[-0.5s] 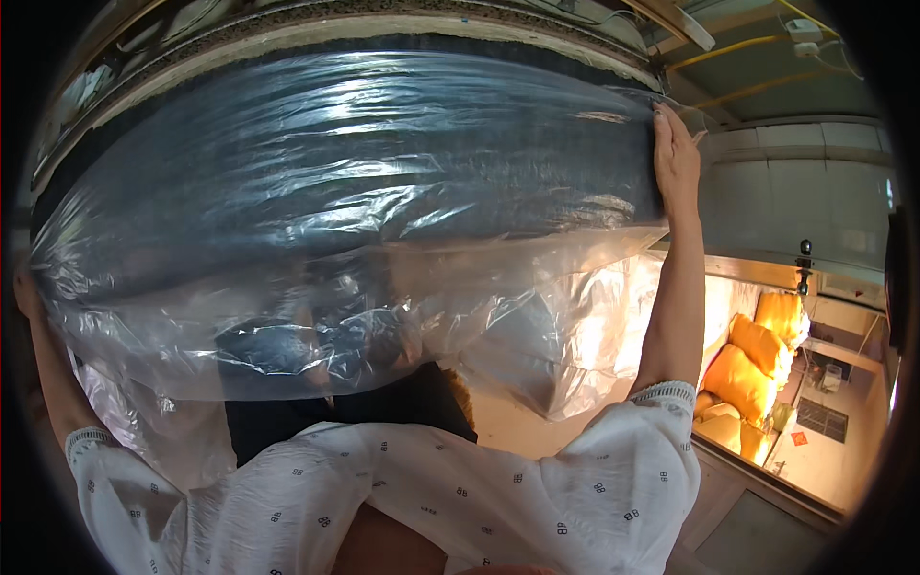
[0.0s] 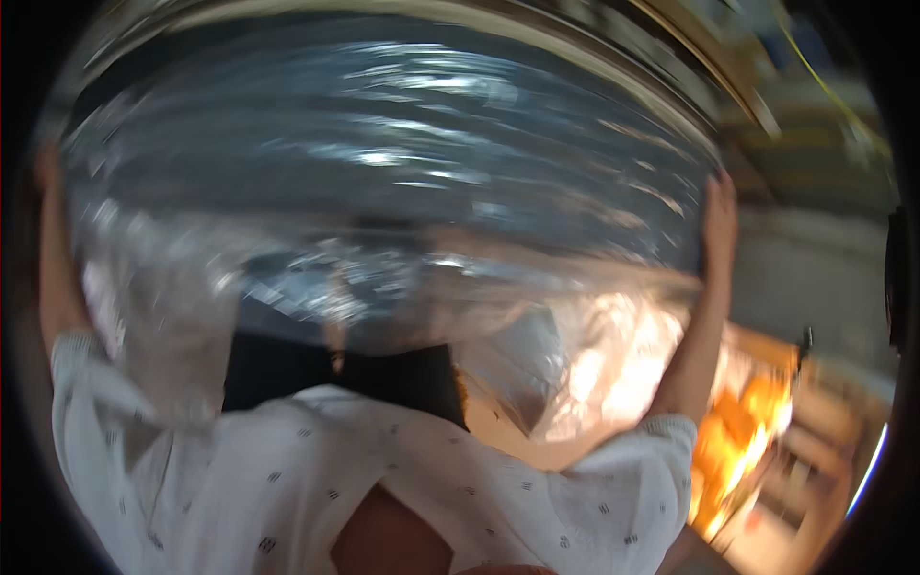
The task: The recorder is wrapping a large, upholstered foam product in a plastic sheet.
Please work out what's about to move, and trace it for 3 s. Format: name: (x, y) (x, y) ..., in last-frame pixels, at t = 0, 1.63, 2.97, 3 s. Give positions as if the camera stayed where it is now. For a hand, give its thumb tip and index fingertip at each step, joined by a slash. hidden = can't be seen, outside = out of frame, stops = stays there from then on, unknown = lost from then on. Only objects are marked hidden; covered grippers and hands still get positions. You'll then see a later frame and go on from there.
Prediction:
clear plastic sheet: (388, 216) (263, 215) (404, 213) (407, 211)
left hand: (95, 105)/(93, 102) (87, 92)/(88, 90) (86, 116)/(86, 112) (83, 121)/(83, 117)
right hand: (733, 202)/(740, 190) (624, 300)/(648, 258) (695, 245)/(728, 237) (709, 242)/(734, 238)

